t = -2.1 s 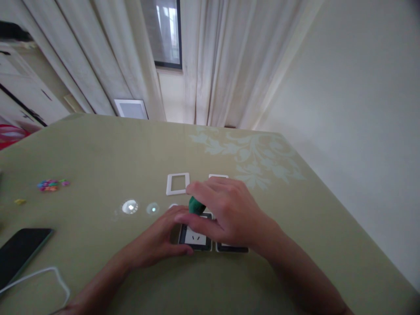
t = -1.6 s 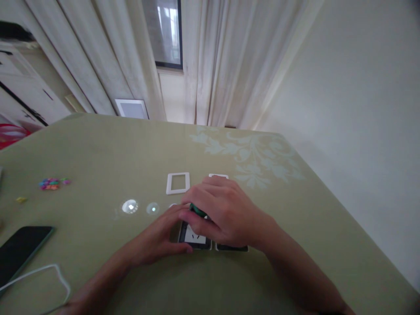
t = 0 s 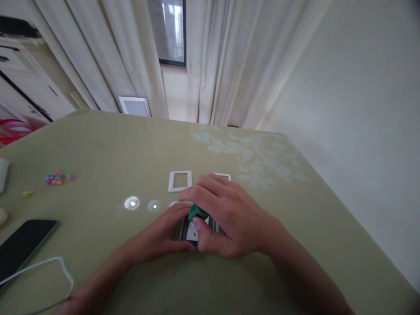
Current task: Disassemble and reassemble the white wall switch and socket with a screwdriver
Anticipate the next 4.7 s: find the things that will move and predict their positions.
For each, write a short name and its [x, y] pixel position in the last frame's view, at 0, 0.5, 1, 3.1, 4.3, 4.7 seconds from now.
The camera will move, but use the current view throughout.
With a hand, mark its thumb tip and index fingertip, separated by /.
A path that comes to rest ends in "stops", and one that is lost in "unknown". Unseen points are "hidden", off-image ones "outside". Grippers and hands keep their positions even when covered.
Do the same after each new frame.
green-handled screwdriver: [198, 213] [199, 202] [197, 207] hidden [186, 193] [216, 173]
left hand: [192, 240]/[200, 215] [191, 243]/[199, 218] [188, 218]/[186, 224] unknown
right hand: [192, 217]/[184, 203] [188, 209]/[180, 192] [182, 212]/[169, 189] unknown

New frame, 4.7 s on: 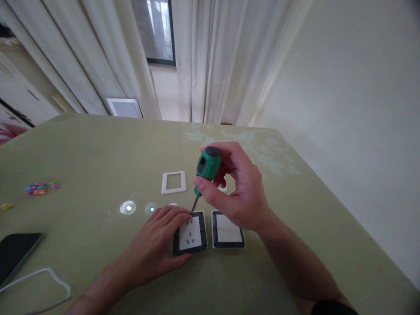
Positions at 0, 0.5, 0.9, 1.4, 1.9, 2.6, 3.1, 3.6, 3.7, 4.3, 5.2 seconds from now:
green-handled screwdriver: [205, 172] [208, 170] [224, 162] [181, 199] [176, 215] [176, 218] [168, 236] [168, 240] [168, 240] [177, 216] [180, 218]
dark-edged white socket panel: [190, 234] [188, 234] [172, 215] [152, 201] [151, 206] stops
left hand: [186, 249]/[194, 220] [183, 254]/[192, 217] [167, 218]/[182, 198] [143, 196]/[156, 188] [146, 199]/[160, 185] [147, 199]/[160, 186] [148, 199]/[164, 186] [147, 199]/[165, 186] [148, 199]/[167, 186] [148, 200]/[158, 190] [145, 201]/[161, 192]
right hand: [194, 183]/[203, 154] [198, 180]/[206, 152] [216, 167]/[210, 145] [159, 225]/[164, 184] [157, 230]/[159, 190] [160, 230]/[156, 189] [165, 228]/[144, 213] [164, 227]/[151, 219] [163, 228]/[152, 219] [158, 228]/[160, 190] [158, 231]/[163, 191]

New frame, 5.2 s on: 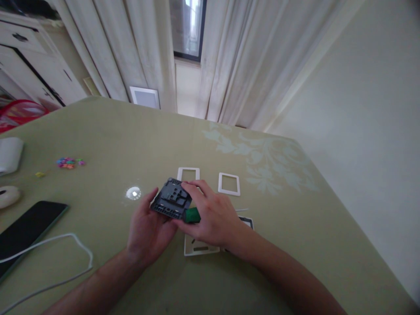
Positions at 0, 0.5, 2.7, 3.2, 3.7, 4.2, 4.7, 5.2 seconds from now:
green-handled screwdriver: [194, 215] [197, 213] [217, 205] [193, 250] [195, 210] [326, 196] [300, 203] [264, 214]
dark-edged white socket panel: [172, 199] [172, 198] hidden [158, 174] [155, 171] stops
white socket back box: [199, 245] [199, 245] [199, 245] [197, 221] [186, 212] [182, 195] [174, 194] [174, 194]
dark switch body in white box: [245, 225] [245, 225] [245, 225] [245, 225] [245, 225] [245, 225] [225, 237] [215, 233]
right hand: [172, 224]/[180, 185] [172, 225]/[179, 183] [189, 223]/[197, 177] [196, 251]/[194, 246] [196, 208]/[191, 199] [313, 173]/[307, 181] [291, 184]/[285, 194] [263, 193]/[256, 207]

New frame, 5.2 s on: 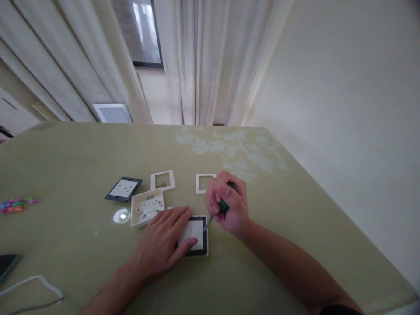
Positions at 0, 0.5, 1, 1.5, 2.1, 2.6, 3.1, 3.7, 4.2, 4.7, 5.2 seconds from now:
green-handled screwdriver: [223, 207] [224, 216] [220, 227] [232, 235] [244, 238] [238, 244] [248, 231] [230, 241] [236, 246] [245, 232] [234, 216]
dark switch body in white box: [194, 236] [192, 238] [192, 237] [194, 235] [195, 235] [203, 240] [195, 238] [201, 240] [199, 240] [196, 244] [194, 261]
white switch rocker cover: [198, 234] [198, 234] [198, 234] [198, 238] [197, 239] [204, 245] [196, 223] [188, 201] stops
white switch rocker cover: [186, 234] [186, 234] [186, 234] [186, 234] [186, 234] [186, 234] [186, 234] hidden hidden hidden [168, 236]
left hand: [194, 238]/[196, 211] [200, 244]/[204, 219] [202, 241]/[205, 216] [205, 241]/[206, 217] [206, 239]/[204, 216] [218, 253]/[212, 226] [198, 205]/[194, 193] [204, 239]/[208, 221] [201, 237]/[206, 220] [193, 233]/[198, 223] [129, 215]/[181, 204]
right hand: [218, 186]/[218, 201] [220, 195]/[222, 213] [218, 212]/[219, 220] [231, 238]/[249, 232] [240, 247]/[251, 247] [233, 251]/[243, 253] [244, 237]/[250, 239] [224, 249]/[243, 244] [228, 252]/[244, 259] [237, 236]/[248, 243] [230, 217]/[234, 229]

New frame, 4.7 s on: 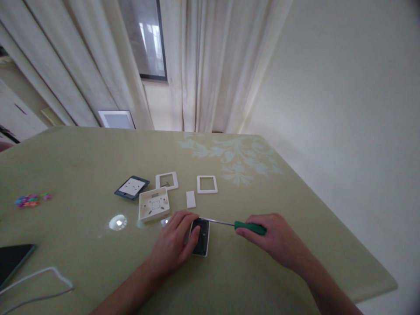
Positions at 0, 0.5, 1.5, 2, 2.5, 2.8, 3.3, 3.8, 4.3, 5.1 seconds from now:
green-handled screwdriver: [242, 226] [232, 213] [232, 213] [237, 204] [238, 200] [242, 189] [213, 195] [213, 196] [213, 214] [211, 207]
dark switch body in white box: [198, 237] [201, 236] [201, 236] [201, 236] [197, 235] [194, 233] [191, 227] stops
white switch rocker cover: hidden [177, 223] [196, 225] [198, 212] [199, 205] stops
left hand: [195, 227]/[199, 219] [149, 199]/[188, 195] [199, 216]/[204, 204] [214, 201]/[211, 196] [200, 253]/[204, 218] [200, 250]/[202, 215] [198, 249]/[199, 214] [198, 249]/[198, 215] [198, 246]/[198, 215] [200, 245]/[198, 213]
right hand: [235, 229]/[245, 237] [229, 213]/[232, 226] [229, 213]/[233, 227] [236, 203]/[235, 215] [240, 203]/[236, 198] [232, 189]/[238, 186] [204, 188]/[209, 188] [205, 190]/[208, 190] [197, 210]/[202, 210] [206, 210]/[207, 205]

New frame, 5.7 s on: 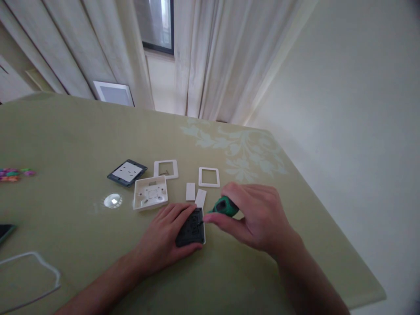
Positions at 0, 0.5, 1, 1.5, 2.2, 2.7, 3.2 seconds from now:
green-handled screwdriver: [221, 208] [216, 219] [217, 212] [211, 217] [223, 213] [209, 211] [200, 206]
dark switch body in white box: [191, 227] [191, 228] [190, 229] [190, 229] [193, 237] [189, 239] [189, 239]
left hand: [197, 240]/[198, 208] [197, 241]/[198, 209] [196, 241]/[198, 209] [195, 242]/[198, 209] [201, 220]/[203, 231] [200, 220]/[197, 228] [196, 215]/[191, 222]
right hand: [213, 212]/[219, 206] [210, 220]/[210, 213] [215, 217]/[210, 203] [214, 210]/[205, 201] [214, 220]/[191, 194] [197, 225]/[187, 195] [195, 224]/[188, 192]

